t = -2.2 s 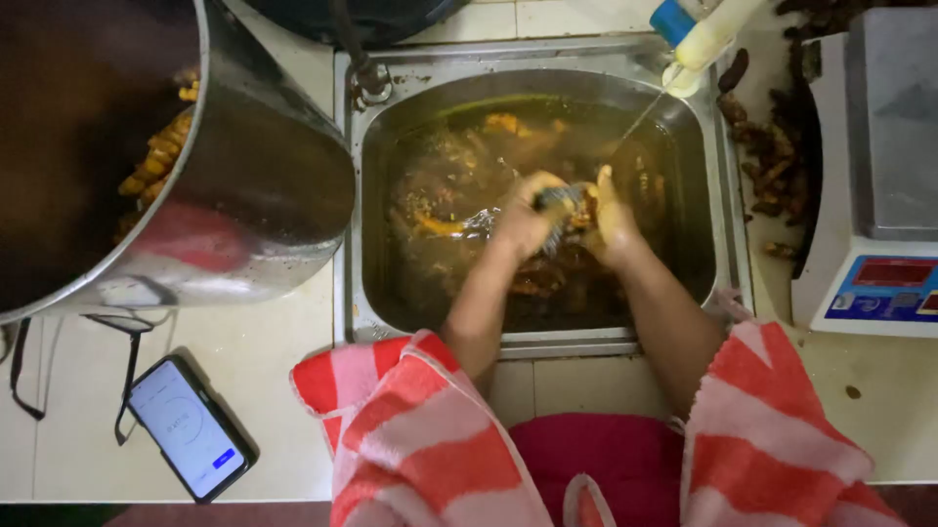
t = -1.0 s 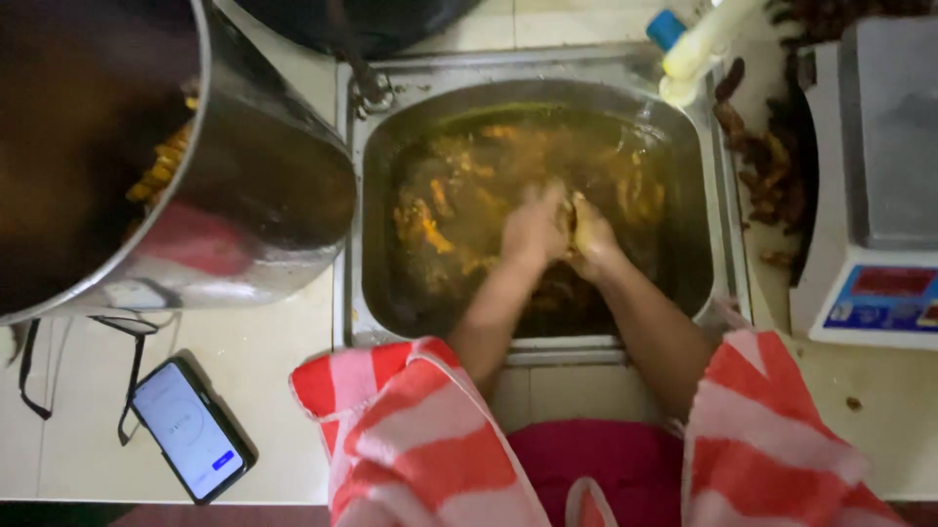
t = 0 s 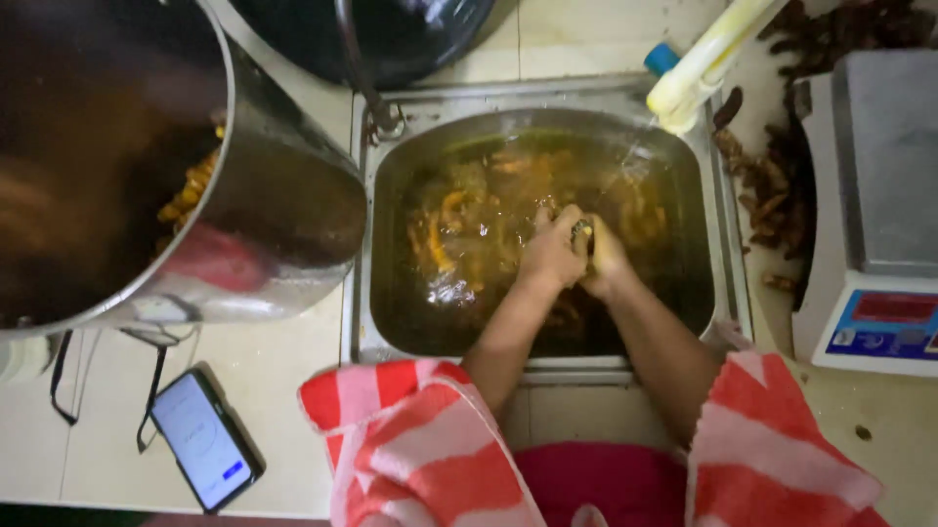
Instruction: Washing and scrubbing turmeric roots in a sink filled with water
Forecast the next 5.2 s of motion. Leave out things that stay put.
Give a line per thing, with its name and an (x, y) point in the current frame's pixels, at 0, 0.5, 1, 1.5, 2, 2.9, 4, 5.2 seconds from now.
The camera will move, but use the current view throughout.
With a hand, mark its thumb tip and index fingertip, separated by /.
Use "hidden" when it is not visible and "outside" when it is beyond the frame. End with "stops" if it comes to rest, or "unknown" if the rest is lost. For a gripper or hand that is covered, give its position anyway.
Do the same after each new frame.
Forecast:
left hand: (587, 233)/(584, 224) (559, 194)/(547, 160) (591, 226)/(576, 209) (591, 224)/(576, 212) (535, 231)/(519, 230) (589, 229)/(569, 227) (582, 234)/(568, 223) (569, 227)/(562, 215)
right hand: (592, 202)/(584, 220) (587, 198)/(574, 213) (597, 203)/(574, 215) (584, 197)/(573, 205) (600, 193)/(563, 214) (597, 194)/(580, 210) (582, 208)/(576, 212) (578, 212)/(576, 223)

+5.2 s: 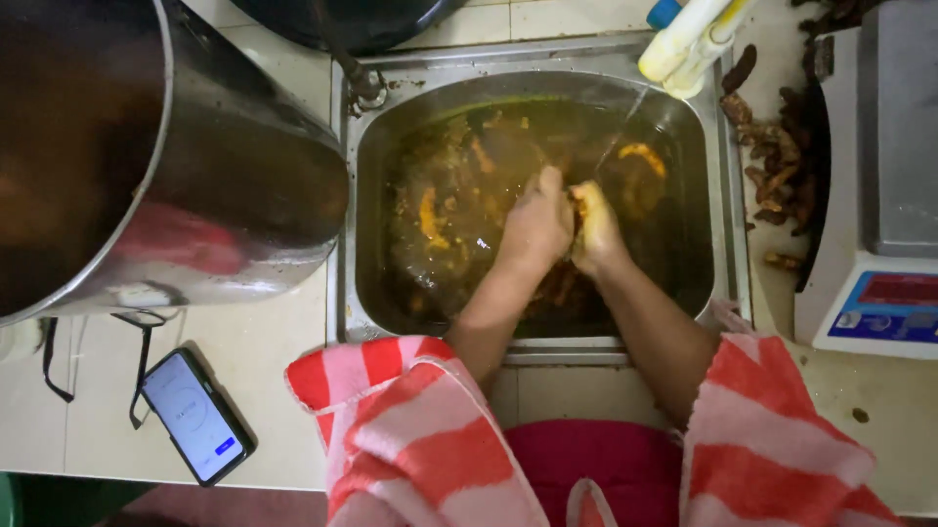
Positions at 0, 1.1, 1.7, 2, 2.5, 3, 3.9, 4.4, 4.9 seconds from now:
steel wool scrubber: (569, 205) (527, 269) (527, 246) (530, 236) (549, 227) (544, 255) hidden hidden (492, 279)
knobby turmeric root: (579, 214) (557, 221) (564, 217) (565, 215) (570, 213) (569, 183) (571, 208) hidden hidden
heap of wet turmeric roots: (544, 276) (544, 276) (544, 276) (544, 276) (544, 276) (544, 276) (544, 276) (554, 249) (549, 274)
left hand: (563, 202)/(557, 189) (550, 229)/(547, 224) (540, 215)/(542, 206) (554, 220)/(552, 205) (561, 221)/(557, 213) (551, 218)/(552, 217) (507, 223)/(512, 191) (538, 272)/(526, 217) (513, 245)/(495, 250)
right hand: (576, 185)/(573, 197) (551, 203)/(558, 204) (558, 194)/(566, 200) (558, 193)/(565, 198) (566, 192)/(576, 199) (569, 175)/(577, 180) (580, 192)/(571, 198) (583, 216)/(589, 206) (575, 250)/(578, 231)

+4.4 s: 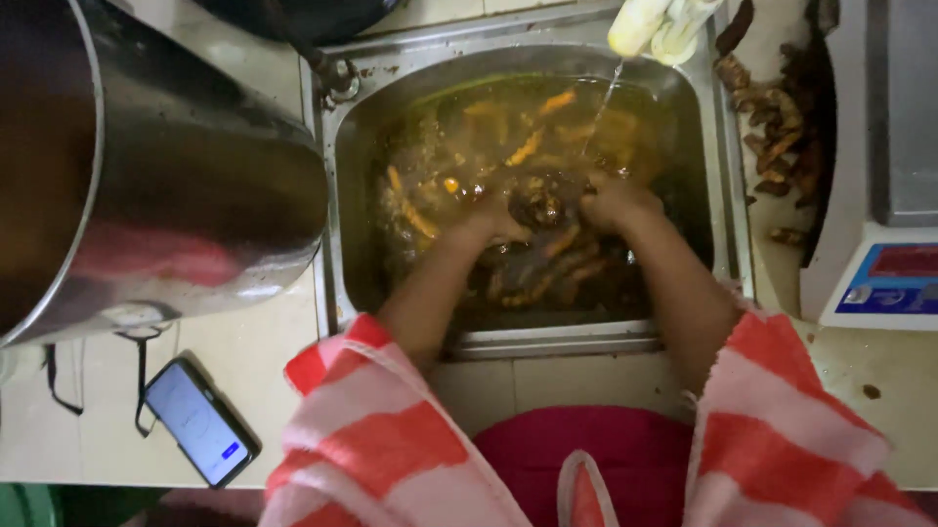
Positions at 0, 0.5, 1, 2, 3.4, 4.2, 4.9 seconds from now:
steel wool scrubber: hidden (490, 266) (451, 223) (449, 272) hidden hidden hidden
heap of wet turmeric roots: (548, 234) (548, 259) (532, 229) (521, 241) (514, 221) (527, 260) (527, 260)
left hand: (535, 257)/(522, 201) (509, 231)/(493, 236) (459, 180)/(447, 168) (485, 242)/(477, 236) (479, 226)/(459, 216) (592, 222)/(579, 216) (508, 194)/(502, 179)
right hand: (579, 198)/(586, 186) (573, 233)/(576, 213) (621, 144)/(620, 130) (559, 232)/(555, 222) (539, 218)/(532, 199) (564, 152)/(549, 144) (579, 138)/(553, 150)

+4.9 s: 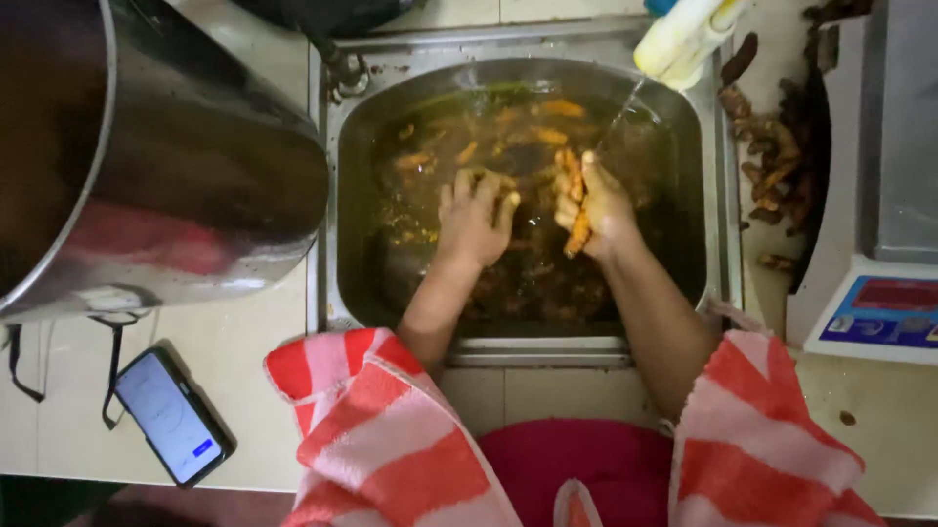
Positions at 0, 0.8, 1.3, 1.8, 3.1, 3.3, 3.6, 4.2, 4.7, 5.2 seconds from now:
steel wool scrubber: hidden hidden (544, 202) hidden hidden hidden hidden hidden hidden (521, 186)
handful of ridged turmeric roots: (576, 205) (570, 217) (558, 216) (552, 220) (559, 217) (560, 217) (568, 223) (565, 219) (555, 220) (553, 208)
left hand: (512, 201)/(507, 186) (484, 206)/(467, 181) (553, 204)/(548, 192) (534, 187)/(526, 179) (576, 236)/(580, 203) (542, 205)/(549, 191) (577, 206)/(578, 201) (508, 208)/(504, 188) (506, 194)/(526, 171) (509, 183)/(512, 175)
right hand: (585, 152)/(559, 162) (568, 171)/(556, 181) (556, 168)/(551, 198) (554, 180)/(552, 213) (567, 158)/(538, 183) (577, 163)/(536, 184) (585, 157)/(533, 185) (600, 154)/(544, 177) (555, 201)/(552, 213) (552, 188)/(546, 194)

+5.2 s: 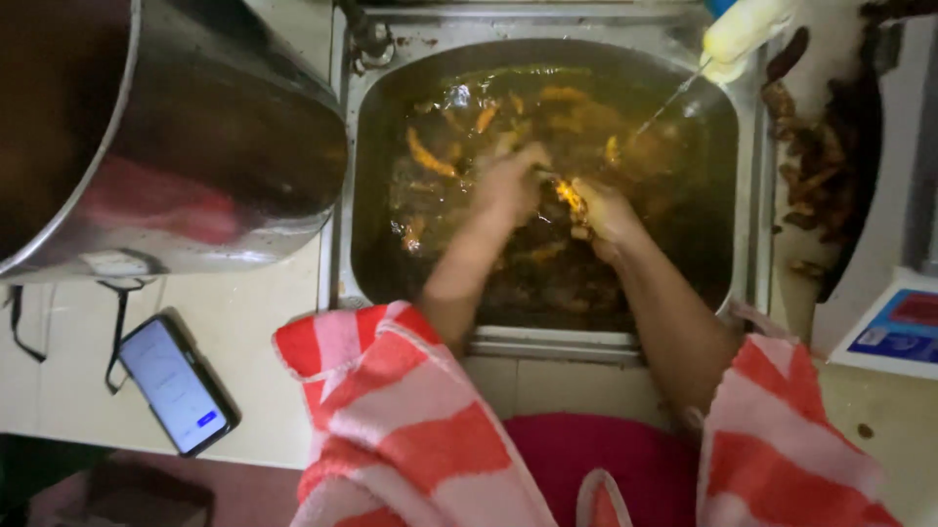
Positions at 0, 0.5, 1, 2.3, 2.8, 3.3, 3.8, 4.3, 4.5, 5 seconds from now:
steel wool scrubber: (539, 176) hidden hidden hidden (508, 160) (516, 171) (525, 183) (534, 195) (618, 204) (589, 165)
handful of ridged turmeric roots: (572, 201) (580, 210) (583, 207) (579, 209) (576, 196) (581, 209) (583, 202) (586, 195) (589, 195) (597, 194)
left hand: (528, 172)/(531, 164) (569, 193)/(581, 186) (563, 191)/(574, 183) (574, 192)/(573, 173) (516, 163)/(509, 150) (556, 195)/(567, 163) (573, 209)/(575, 216) (552, 197)/(542, 179) (615, 218)/(603, 184) (579, 171)/(572, 143)
right hand: (572, 179)/(565, 185) (571, 181)/(566, 181) (573, 187)/(569, 190) (574, 195)/(573, 200) (582, 179)/(571, 182) (574, 167)/(571, 187) (575, 166)/(565, 167) (575, 159)/(574, 179) (586, 163)/(581, 159) (594, 160)/(585, 153)

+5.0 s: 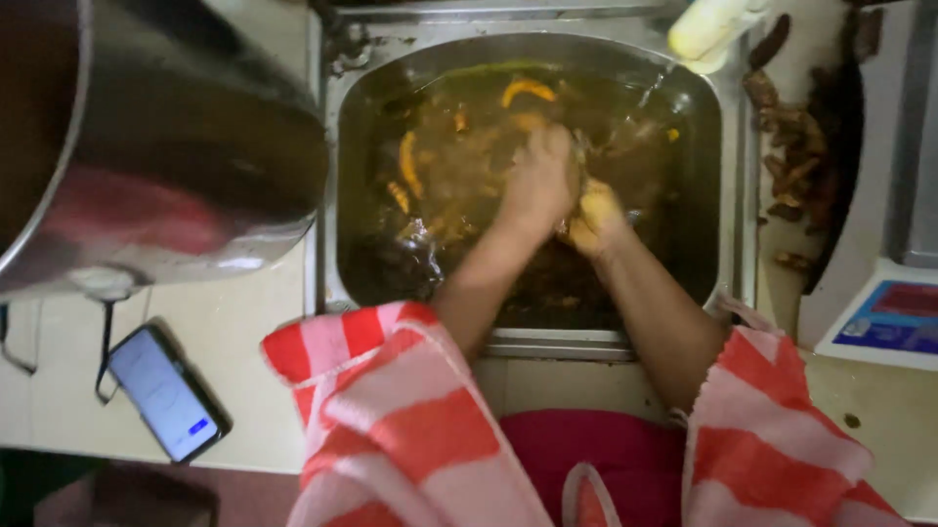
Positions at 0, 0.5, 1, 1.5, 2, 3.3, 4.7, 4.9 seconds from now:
steel wool scrubber: (576, 161) (508, 174) (557, 146) (538, 157) (520, 168) (533, 109) (574, 219) (501, 195)
handful of ridged turmeric roots: (585, 190) (593, 189) (572, 204) (585, 197) (600, 188) (581, 198) (588, 176) (569, 196)
left hand: (566, 167)/(559, 140) (528, 196)/(494, 156) (572, 145)/(546, 142) (605, 192)/(593, 181) (542, 178)/(516, 165) (555, 121)/(522, 92) (586, 241)/(566, 215) (517, 217)/(499, 177)
right hand: (581, 155)/(573, 149) (605, 147)/(593, 152) (572, 159)/(562, 172) (578, 160)/(575, 164) (602, 142)/(577, 147) (573, 156)/(554, 142) (599, 144)/(599, 140) (556, 184)/(572, 167)

